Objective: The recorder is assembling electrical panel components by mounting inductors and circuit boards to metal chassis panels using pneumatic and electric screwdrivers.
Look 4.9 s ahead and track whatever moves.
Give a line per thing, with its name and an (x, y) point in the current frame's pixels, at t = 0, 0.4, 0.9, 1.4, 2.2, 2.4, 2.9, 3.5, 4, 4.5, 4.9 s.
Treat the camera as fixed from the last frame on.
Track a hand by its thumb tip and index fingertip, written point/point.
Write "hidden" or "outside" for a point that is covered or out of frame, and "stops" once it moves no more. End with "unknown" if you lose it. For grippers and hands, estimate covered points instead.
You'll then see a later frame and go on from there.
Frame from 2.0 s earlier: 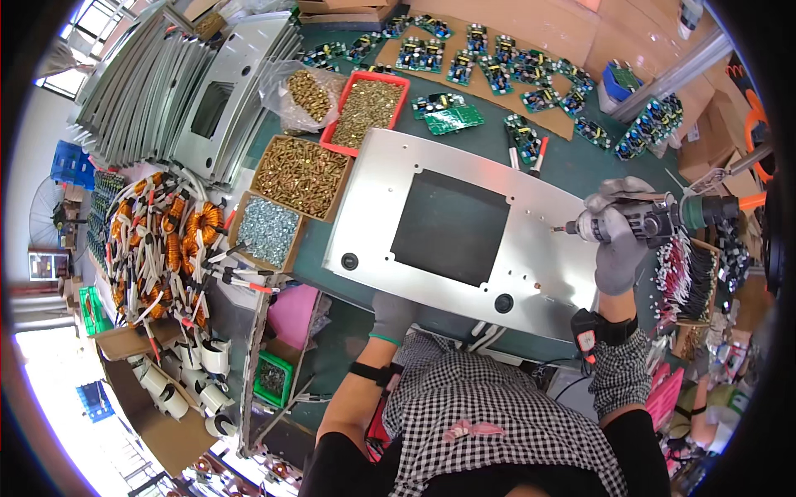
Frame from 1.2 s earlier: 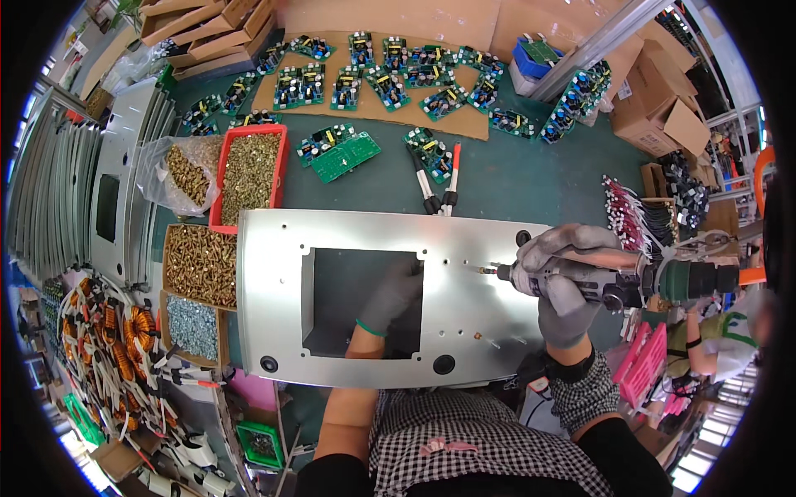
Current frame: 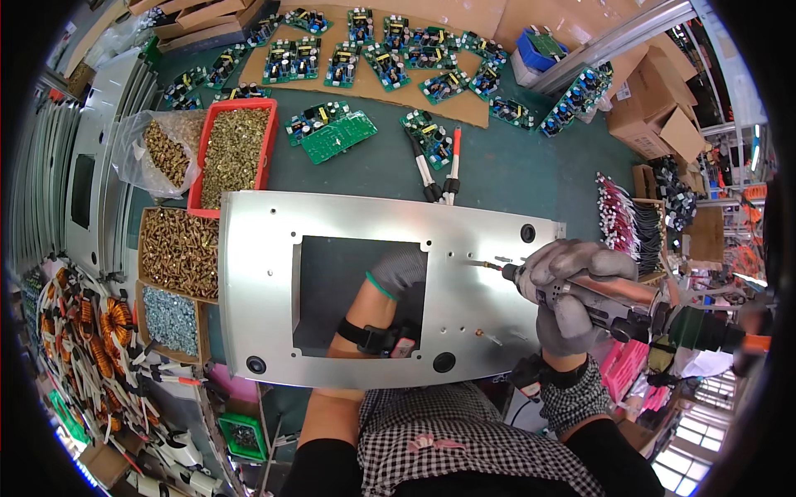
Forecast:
silver pneumatic screwdriver: (616, 304) (609, 300) (612, 283) (617, 258) (602, 339) (597, 352) (599, 376) (592, 379) (593, 381) (588, 391) (585, 394)
left hand: (455, 247)/(460, 232) (466, 270)/(472, 248) (425, 286)/(436, 268) (339, 331)/(332, 328) (417, 332)/(411, 321) (393, 322)/(387, 310) (373, 282)/(367, 274) (436, 332)/(433, 321) (443, 330)/(439, 316) (449, 327)/(444, 312) (454, 327)/(449, 311)
right hand: (564, 315)/(605, 260) (567, 301)/(605, 251) (576, 273)/(605, 220) (581, 259)/(600, 203) (542, 349)/(573, 318) (532, 356)/(566, 327) (544, 383)/(582, 340) (533, 371)/(572, 344) (530, 373)/(567, 349) (530, 388)/(567, 354) (535, 390)/(572, 353)

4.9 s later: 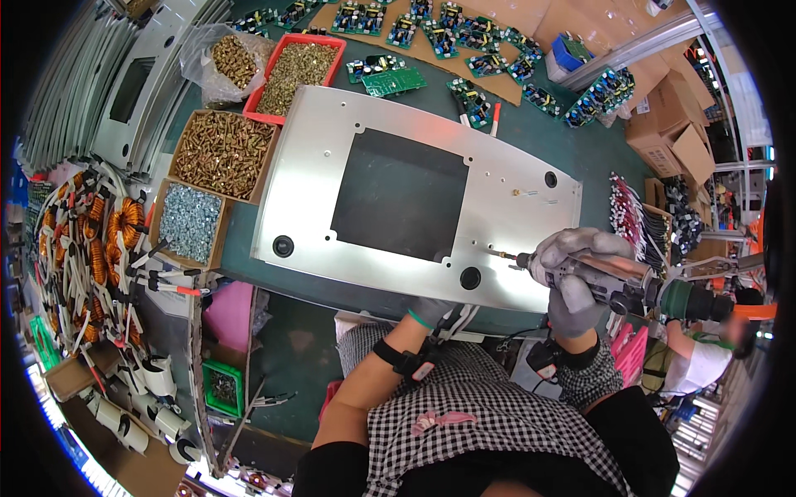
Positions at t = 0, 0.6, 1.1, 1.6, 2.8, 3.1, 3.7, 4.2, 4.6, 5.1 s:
silver pneumatic screwdriver: (616, 285) (613, 292) (618, 280) (615, 268) (597, 261) (598, 276) (652, 298) (656, 289) (666, 295) (675, 307)
white cylindrical capacitor with bracket: hidden hidden hidden hidden (156, 364) (167, 395) (438, 273) (542, 223) (558, 233) (515, 215)
left hand: (472, 275)/(469, 259) (473, 274)/(470, 256) (456, 281)/(454, 265) (440, 268)/(436, 253) (174, 370)/(144, 358) (188, 395)/(155, 392) (419, 308)/(437, 322) (487, 234)/(512, 215) (536, 249)/(551, 196) (479, 245)/(492, 177)
right hand: (567, 284)/(600, 238) (558, 287)/(598, 249) (562, 279)/(600, 240) (558, 270)/(597, 233) (574, 261)/(595, 190) (598, 269)/(621, 199) (613, 297)/(645, 258) (617, 289)/(645, 255) (629, 284)/(661, 255) (622, 296)/(665, 257)

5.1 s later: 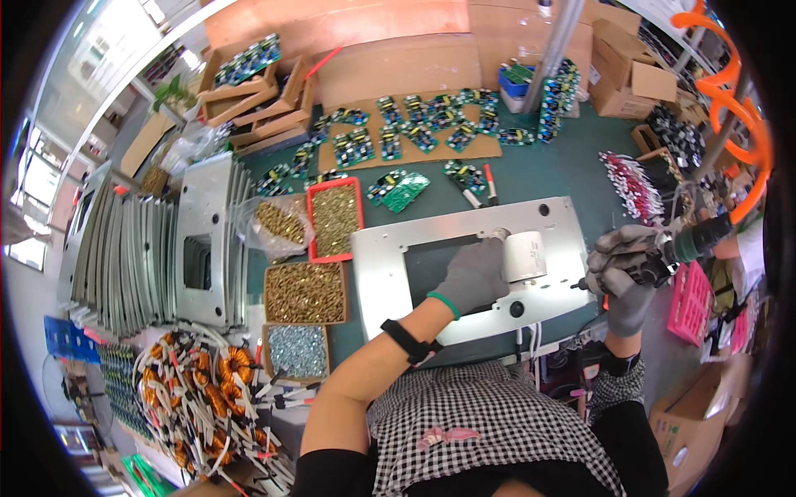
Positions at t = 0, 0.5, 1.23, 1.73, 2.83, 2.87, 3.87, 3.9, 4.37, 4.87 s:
silver pneumatic screwdriver: (649, 258) (605, 265) (599, 274) (599, 247) (610, 170) (610, 169) (608, 176) (609, 178) (597, 197) (575, 203)
left hand: (512, 285)/(501, 234) (303, 267)/(301, 262) (283, 219)/(280, 214) (271, 213)/(277, 210) (492, 207)/(501, 225) (492, 207)/(500, 224) (483, 223)/(485, 223) (485, 230)/(483, 224) (503, 300)/(499, 239) (499, 297)/(497, 242)
right hand: (606, 274)/(624, 232) (600, 267)/(600, 211) (563, 294)/(576, 248) (559, 276)/(567, 222) (588, 195)/(602, 151) (588, 194)/(601, 151) (578, 193)/(593, 156) (578, 195)/(592, 158) (563, 208)/(576, 180) (536, 216)/(547, 186)

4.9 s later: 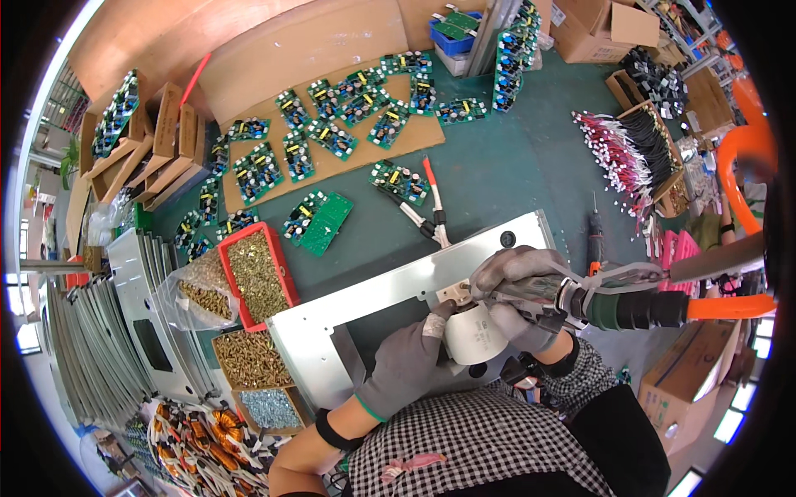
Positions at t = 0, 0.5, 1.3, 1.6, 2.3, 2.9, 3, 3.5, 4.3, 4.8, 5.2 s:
silver pneumatic screwdriver: (553, 298) (537, 279) (537, 264) (611, 434) (555, 388) (530, 393) (529, 393) (540, 404) (599, 429) (559, 293) (547, 292)
left hand: (455, 359)/(445, 301) (381, 337)/(385, 304) (406, 355)/(420, 337) (415, 363)/(443, 344) (451, 344)/(431, 300) (457, 347)/(439, 291) (449, 350)/(434, 293) (220, 313)/(219, 308) (235, 308)/(225, 292) (273, 307)/(265, 290) (271, 301)/(267, 284)
right hand: (490, 316)/(511, 270) (474, 287)/(490, 253) (485, 283)/(501, 242) (550, 443)/(588, 409) (498, 385)/(518, 364) (483, 382)/(498, 369) (489, 380)/(504, 361) (493, 386)/(518, 364) (554, 411)/(600, 354) (514, 311)/(534, 261) (505, 313)/(528, 261)

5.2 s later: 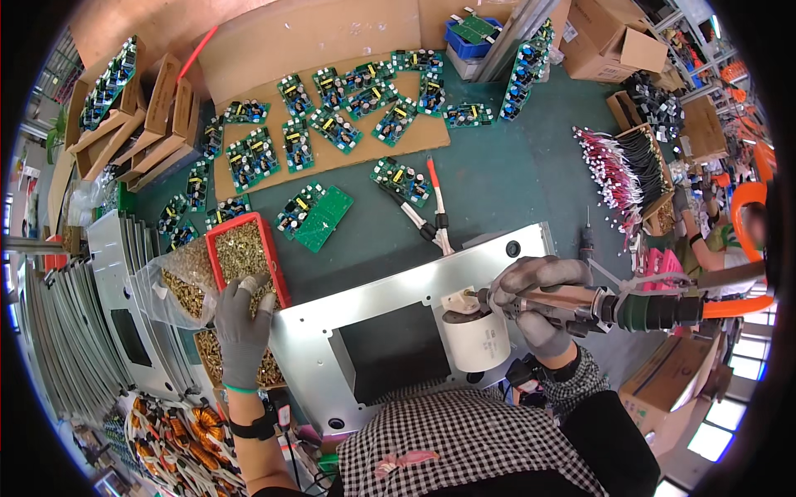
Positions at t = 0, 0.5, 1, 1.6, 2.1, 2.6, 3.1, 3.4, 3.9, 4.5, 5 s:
silver pneumatic screwdriver: (570, 306) (581, 330) (586, 191) (539, 214) stops
green circuit board: (322, 219) (327, 213) (308, 208) (543, 336) (515, 307) (520, 311) stops
orange electric screwdriver: (586, 245) (586, 245) (586, 245) (586, 245) (586, 245) (575, 274) (647, 246) (711, 334) (697, 417) (672, 444) (685, 420)
left hand: (264, 299)/(260, 281) (318, 251)/(311, 223) (306, 227)/(304, 207) (532, 382)/(538, 321) (484, 365)/(457, 319) (317, 443)/(284, 423) (244, 334)/(245, 325) (252, 256)/(250, 245) (228, 254)/(228, 249) (478, 384)/(488, 361) (512, 368)/(516, 345)
right hand: (523, 323)/(547, 275) (539, 345)/(565, 297) (550, 183)/(567, 154) (543, 365)/(550, 314) (515, 321)/(514, 287) (580, 273)/(574, 258) (638, 254)/(642, 237) (708, 346)/(714, 325) unknown

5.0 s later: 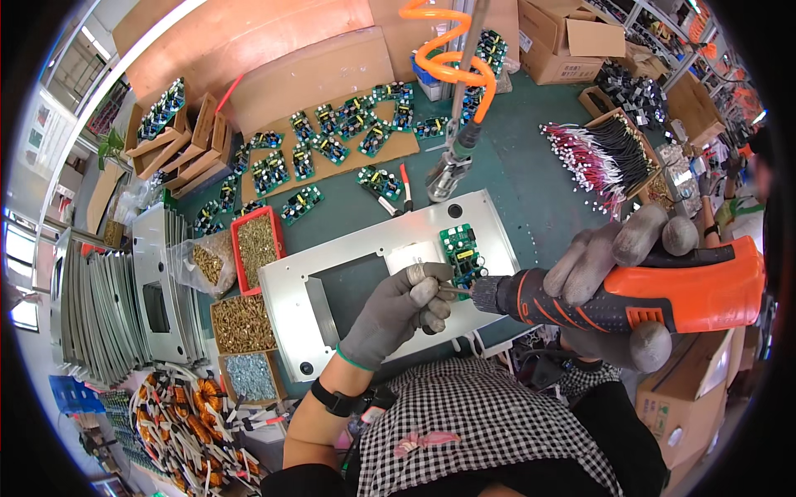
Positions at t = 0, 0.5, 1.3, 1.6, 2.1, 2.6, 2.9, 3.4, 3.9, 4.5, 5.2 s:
green circuit board: (463, 258) (463, 258) (463, 258) (466, 257) (462, 261) (464, 259) (464, 258) (472, 281) (464, 270) stops
orange electric screwdriver: (628, 293) (607, 276) (611, 208) (602, 183) (589, 178) (578, 175) (566, 168) (511, 162) (653, 225) (656, 308) (617, 309)
left hand: (428, 279)/(446, 274) (427, 270)/(440, 264) (457, 252)/(461, 237) (457, 265)/(458, 222) (461, 277)/(468, 262) (467, 285)/(463, 270) (465, 278)/(469, 266) (464, 285)/(455, 274) (439, 279)/(439, 252) (446, 276)/(455, 297) (439, 292)/(444, 339)
right hand: (641, 353)/(683, 217) (611, 331)/(642, 206) (630, 227)/(638, 128) (599, 196)/(604, 118) (571, 180)/(579, 131) (540, 180)/(553, 135) (507, 175)/(525, 136) (485, 192)/(505, 142) (575, 239)/(602, 176) (587, 342)/(618, 257) (606, 359)/(640, 256)

